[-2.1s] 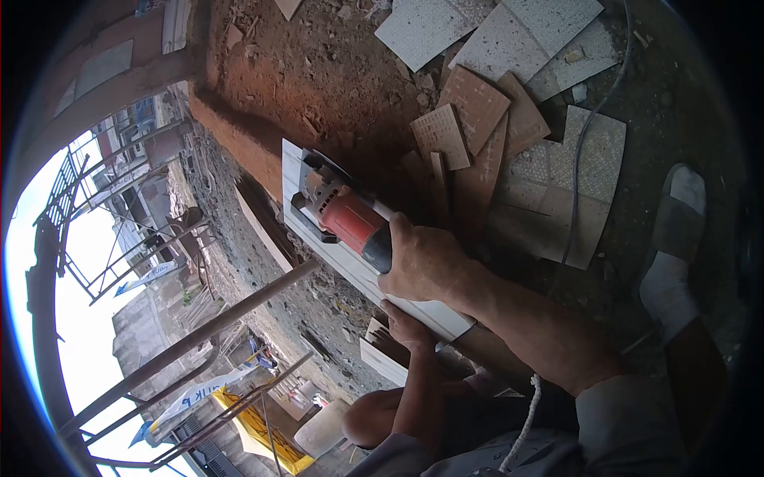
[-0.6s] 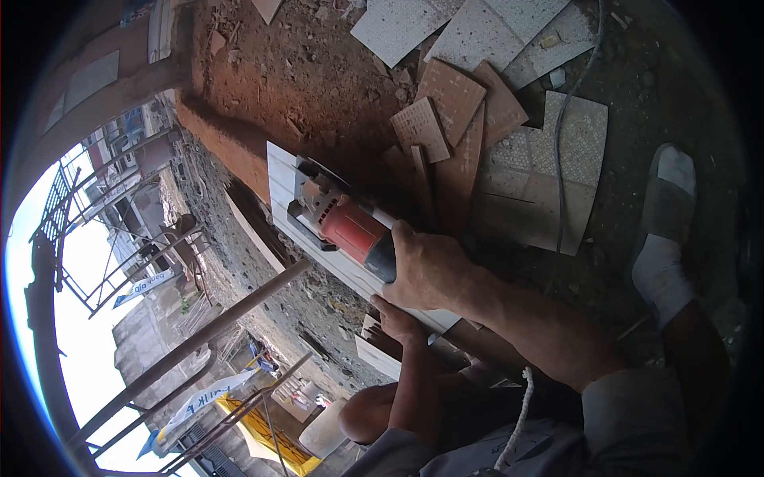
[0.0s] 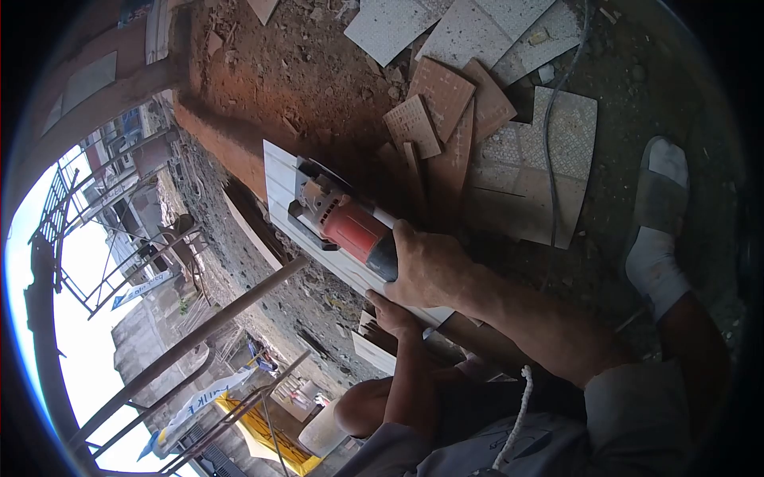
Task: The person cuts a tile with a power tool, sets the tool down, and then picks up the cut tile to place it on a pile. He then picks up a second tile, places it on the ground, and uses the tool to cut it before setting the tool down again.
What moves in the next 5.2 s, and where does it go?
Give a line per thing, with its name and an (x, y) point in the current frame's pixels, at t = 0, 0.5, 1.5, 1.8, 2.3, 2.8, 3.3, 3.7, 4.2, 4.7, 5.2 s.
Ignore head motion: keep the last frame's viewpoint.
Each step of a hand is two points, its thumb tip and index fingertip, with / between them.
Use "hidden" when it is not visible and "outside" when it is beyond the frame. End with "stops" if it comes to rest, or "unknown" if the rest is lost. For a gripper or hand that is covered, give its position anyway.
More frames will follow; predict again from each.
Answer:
red angle grinder with guide plate: (349, 227) (353, 229) (360, 234) (364, 236) (368, 240) (374, 245) (377, 246) (379, 248) (384, 251) (389, 254) (393, 258)
left hand: (369, 289)/(385, 289) (370, 288)/(384, 290) (369, 289)/(384, 289) (369, 291)/(386, 291) (391, 289)/(364, 290) (365, 292)/(388, 289) stops
right hand: (391, 286)/(408, 238) (395, 290)/(413, 239) (404, 290)/(420, 246) (410, 292)/(425, 249) (416, 295)/(430, 251) (423, 302)/(437, 256) (425, 301)/(440, 257) (430, 303)/(444, 261) (432, 307)/(447, 263) (438, 312)/(452, 266) (443, 315)/(456, 269)

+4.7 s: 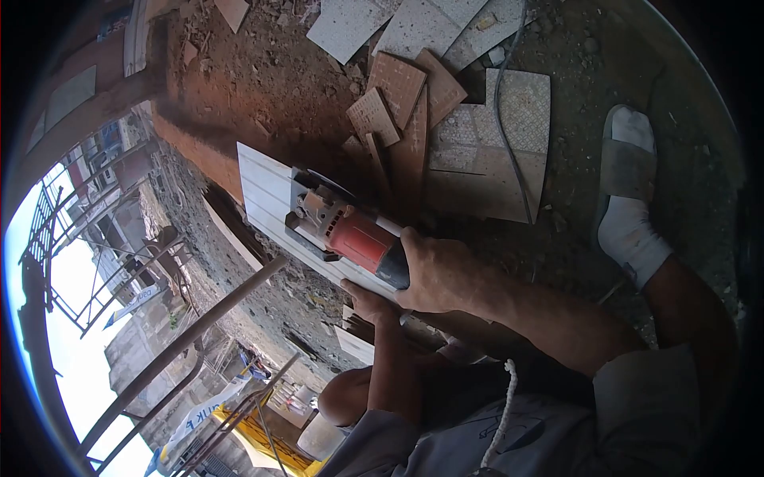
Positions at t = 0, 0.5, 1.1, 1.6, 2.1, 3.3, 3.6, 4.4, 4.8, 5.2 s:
red angle grinder with guide plate: (353, 237) (357, 240) (364, 243) (355, 236) (296, 205) (303, 206) (304, 207) (311, 212) stops
left hand: (341, 281)/(365, 279) (340, 281)/(364, 277) (340, 282)/(369, 276) (334, 283)/(362, 281) (299, 260)/(329, 260) (298, 251)/(321, 255) (298, 251)/(319, 255) (310, 258)/(303, 258) (307, 260)/(306, 259) (317, 260)/(301, 256)
right hand: (404, 290)/(415, 246) (409, 292)/(420, 248) (416, 297)/(428, 250) (408, 288)/(417, 244) (348, 250)/(355, 210) (352, 253)/(360, 212) (353, 256)/(362, 215) (361, 260)/(369, 217) (362, 261)/(372, 218) (365, 263)/(375, 220)

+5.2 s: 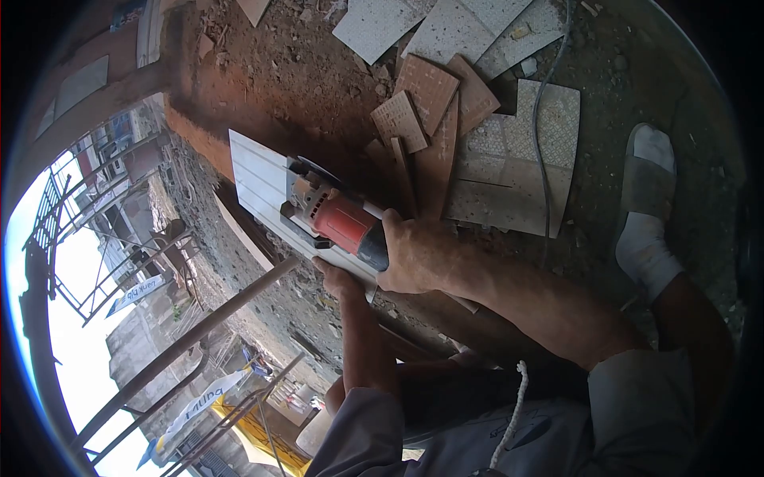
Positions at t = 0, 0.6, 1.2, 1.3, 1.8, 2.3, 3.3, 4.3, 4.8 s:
red angle grinder with guide plate: (338, 221) (343, 223) (334, 218) (337, 220) (344, 225) (352, 228) (356, 231) (357, 231) (363, 235)
left hand: (331, 263)/(314, 258) (313, 261)/(331, 259) (313, 258)/(334, 260) (314, 259)/(328, 258) (325, 261)/(319, 259) (329, 265)/(316, 264) (328, 263)/(312, 259) (316, 261)/(326, 262) (322, 263)/(315, 260)
right hand: (389, 273)/(400, 229) (394, 276)/(404, 232) (387, 271)/(397, 227) (390, 274)/(399, 230) (395, 280)/(407, 233) (405, 283)/(416, 237) (410, 285)/(421, 240) (412, 287)/(420, 240) (417, 289)/(429, 246)

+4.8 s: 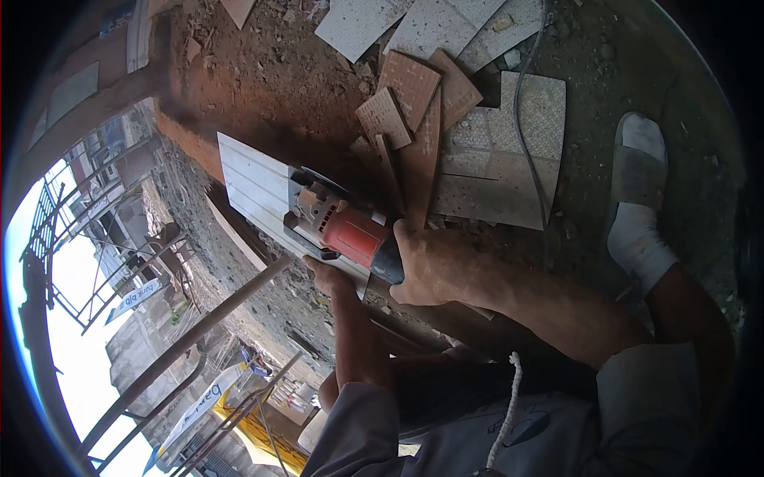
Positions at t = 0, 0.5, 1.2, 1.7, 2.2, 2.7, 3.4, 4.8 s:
red angle grinder with guide plate: (347, 233) (353, 235) (344, 231) (354, 237) (362, 239) stops
left hand: (313, 261)/(307, 258) (309, 259)/(315, 261) (302, 255)/(328, 263) (304, 253)/(324, 263) (315, 261)/(305, 260) (308, 255)/(317, 261) stops
right hand: (403, 285)/(414, 242) (411, 292)/(421, 245) (400, 283)/(411, 240) (411, 291)/(422, 244) (417, 296)/(428, 246) stops

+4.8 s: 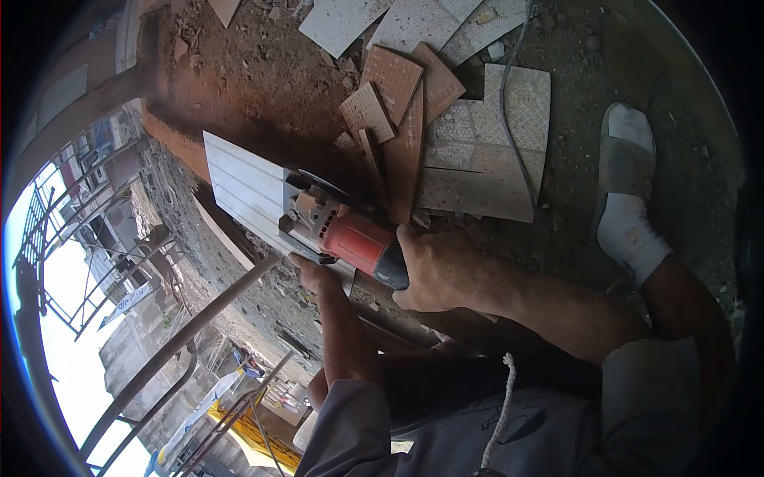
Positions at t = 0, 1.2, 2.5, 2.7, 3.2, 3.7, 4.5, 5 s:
red angle grinder with guide plate: (349, 236) (363, 245) (371, 249) (376, 254) (378, 255) (366, 244) (314, 220) (293, 208)
left hand: (297, 250)/(299, 258) (297, 257)/(296, 259) (294, 254)/(304, 253) (307, 248)/(299, 248) (310, 244)/(294, 258) (287, 255)/(319, 263) stops
right hand: (407, 292)/(416, 242) (420, 302)/(430, 255) (422, 311)/(437, 262) (426, 315)/(441, 265) (435, 311)/(445, 267) (422, 304)/(434, 250) (362, 274)/(378, 214) (340, 259)/(355, 200)

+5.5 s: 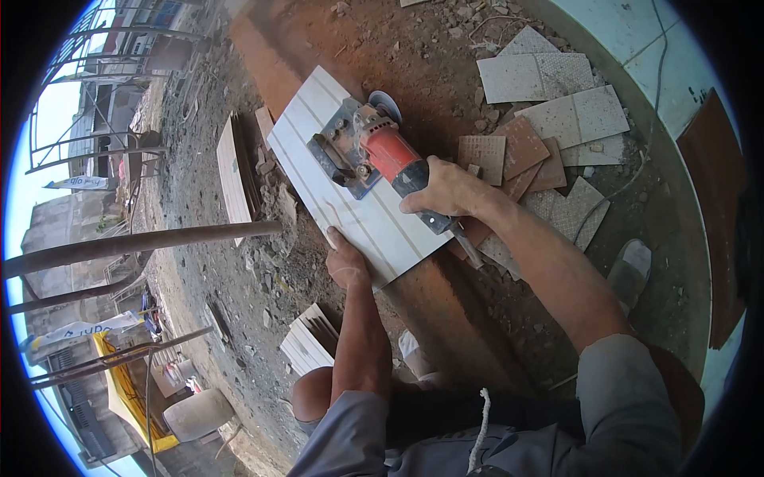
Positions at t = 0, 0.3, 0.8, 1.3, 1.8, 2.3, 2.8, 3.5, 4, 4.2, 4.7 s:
red angle grinder with guide plate: (387, 151) (356, 116) (318, 82) (323, 91) (386, 155) (457, 239) (485, 286) (507, 311) (481, 354) (467, 365) (459, 418)
left hand: (331, 228)/(346, 249) (330, 226)/(347, 250) (329, 227)/(348, 251) (328, 229)/(348, 251) (327, 230)/(347, 253) (328, 231)/(345, 253) (328, 232)/(341, 250) (306, 254)/(321, 253) (349, 286)/(336, 285) (303, 302)/(321, 294) (286, 413)/(300, 389)
right hand: (409, 208)/(434, 175) (374, 168)/(395, 150) (332, 117)/(347, 119) (339, 128)/(353, 127) (405, 211)/(418, 196) (468, 305)/(486, 262) (494, 351)/(516, 306) (502, 386)/(523, 344) (481, 442)/(511, 392) (474, 438)/(495, 390) (459, 414)/(488, 354)

